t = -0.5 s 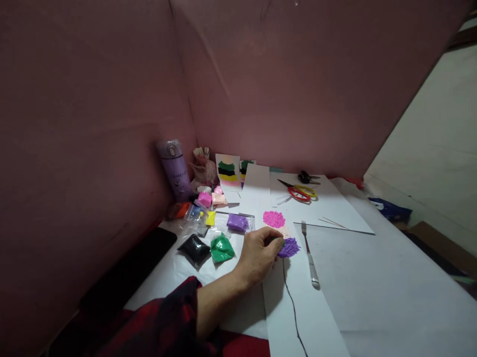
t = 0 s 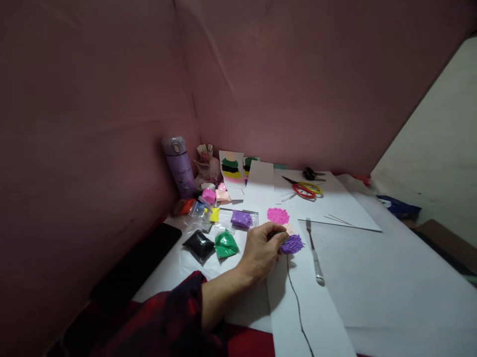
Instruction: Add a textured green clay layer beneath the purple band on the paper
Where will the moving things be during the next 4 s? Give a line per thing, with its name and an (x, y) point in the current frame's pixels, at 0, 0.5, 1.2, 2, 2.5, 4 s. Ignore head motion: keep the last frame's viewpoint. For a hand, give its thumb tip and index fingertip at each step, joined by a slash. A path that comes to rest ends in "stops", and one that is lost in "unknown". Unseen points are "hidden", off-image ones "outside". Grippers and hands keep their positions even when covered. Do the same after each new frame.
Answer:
piece of green clay: hidden (286, 237) (291, 234) (293, 249) (289, 233) (294, 239)
left hand: (285, 233)/(286, 234) (287, 228)/(284, 234) (284, 228)/(282, 230) (298, 232)/(290, 237) (293, 233)/(287, 233) (300, 244)/(297, 242)

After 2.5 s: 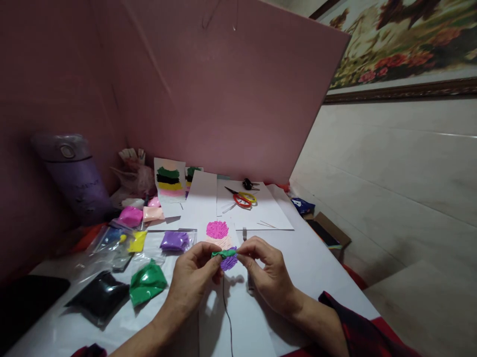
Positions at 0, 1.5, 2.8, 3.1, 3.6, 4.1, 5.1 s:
piece of green clay: (224, 254) (229, 260) (230, 260) (235, 260) (226, 260) (228, 260) (238, 260)
left hand: (228, 253)/(223, 254) (234, 264)/(232, 262) (233, 261)/(229, 262) (233, 257)/(232, 251) (234, 263)/(230, 258) (232, 260)/(229, 258) (232, 255)/(230, 255)
right hand: (240, 254)/(236, 258) (235, 256)/(234, 265) (236, 259)/(236, 266) (237, 261)/(236, 264) (237, 257)/(241, 266) (240, 252)/(240, 267) (236, 261)/(231, 260)

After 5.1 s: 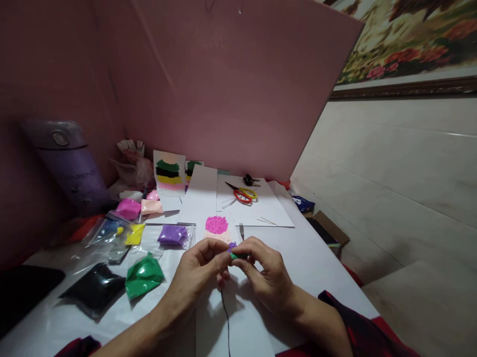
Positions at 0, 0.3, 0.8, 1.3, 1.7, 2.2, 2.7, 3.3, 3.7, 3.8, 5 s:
piece of green clay: (237, 256) (236, 256) (230, 252) (229, 253) (240, 261) (239, 257) (246, 257) (248, 261) (249, 260) (246, 261) (251, 264)
left hand: (232, 251)/(229, 251) (231, 246)/(224, 259) (221, 237)/(226, 250) (231, 255)/(224, 246) (230, 248)/(227, 258) (229, 252)/(226, 251) (230, 252)/(225, 251) (232, 253)/(230, 256) (231, 255)/(229, 252) (230, 255)/(228, 254) (231, 253)/(227, 264)
right hand: (236, 257)/(230, 256) (236, 259)/(231, 253) (240, 251)/(235, 254) (241, 247)/(239, 258) (231, 266)/(232, 251) (238, 258)/(231, 256) (239, 257)/(239, 262) (240, 260)/(237, 265) (239, 260)/(237, 262) (235, 265)/(233, 259) (236, 260)/(235, 262)

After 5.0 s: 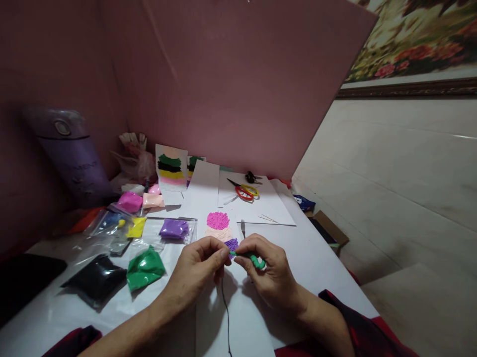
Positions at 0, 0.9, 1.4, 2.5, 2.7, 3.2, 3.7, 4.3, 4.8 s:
piece of green clay: (253, 260) (242, 258) (232, 248) (233, 250) (232, 250) (232, 252) (230, 252) (230, 252) (237, 246)
left hand: (234, 249)/(228, 259) (236, 249)/(236, 256) (233, 249)/(231, 246) (233, 251)/(228, 248) (233, 253)/(227, 250) (233, 251)/(227, 247) (233, 252)/(226, 247) (221, 230)/(227, 245) (237, 253)/(234, 256)
right hand: (237, 256)/(236, 257) (241, 257)/(231, 253) (241, 249)/(240, 250) (241, 253)/(240, 252) (237, 259)/(236, 250) (241, 250)/(239, 257) (240, 252)/(240, 261) (240, 252)/(233, 252) (245, 242)/(241, 241)

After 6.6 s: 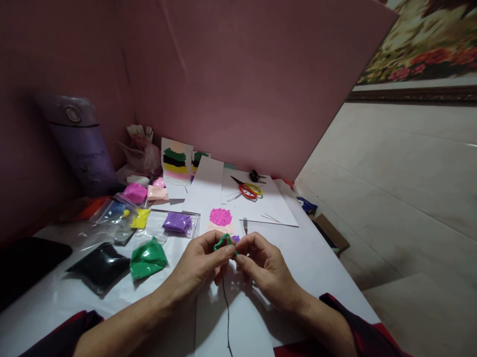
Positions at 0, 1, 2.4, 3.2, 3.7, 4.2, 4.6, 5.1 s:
left hand: (238, 244)/(233, 249) (239, 255)/(231, 248) (236, 248)/(227, 241) (231, 238)/(222, 236) (234, 240)/(229, 243) (240, 247)/(233, 254) (242, 251)/(237, 253) (238, 246)/(230, 250)
right hand: (235, 254)/(238, 254) (242, 251)/(239, 248) (237, 256)/(236, 251) (240, 253)/(236, 243) (243, 250)/(235, 246) (242, 253)/(240, 252) (242, 255)/(239, 255) (241, 252)/(239, 250)

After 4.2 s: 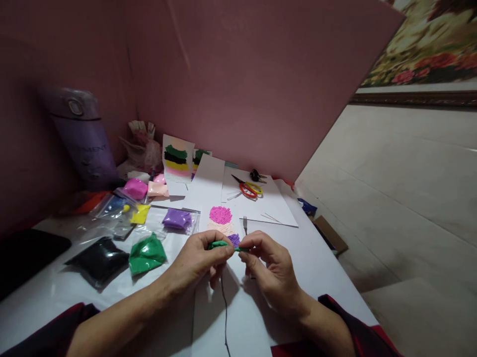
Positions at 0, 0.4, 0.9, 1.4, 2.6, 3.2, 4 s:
piece of green clay: (223, 245) (224, 247) (224, 242) (224, 242) (228, 260) (231, 248) (230, 246)
left hand: (239, 244)/(232, 251) (241, 248)/(237, 251) (237, 243)/(230, 247) (236, 242)/(232, 247) (238, 238)/(232, 259) (239, 245)/(238, 244) (231, 256)/(239, 234)
right hand: (241, 251)/(239, 250) (241, 252)/(238, 252) (240, 250)/(239, 248) (248, 240)/(246, 255) (242, 250)/(236, 251) (242, 247)/(235, 243) (239, 253)/(232, 246)

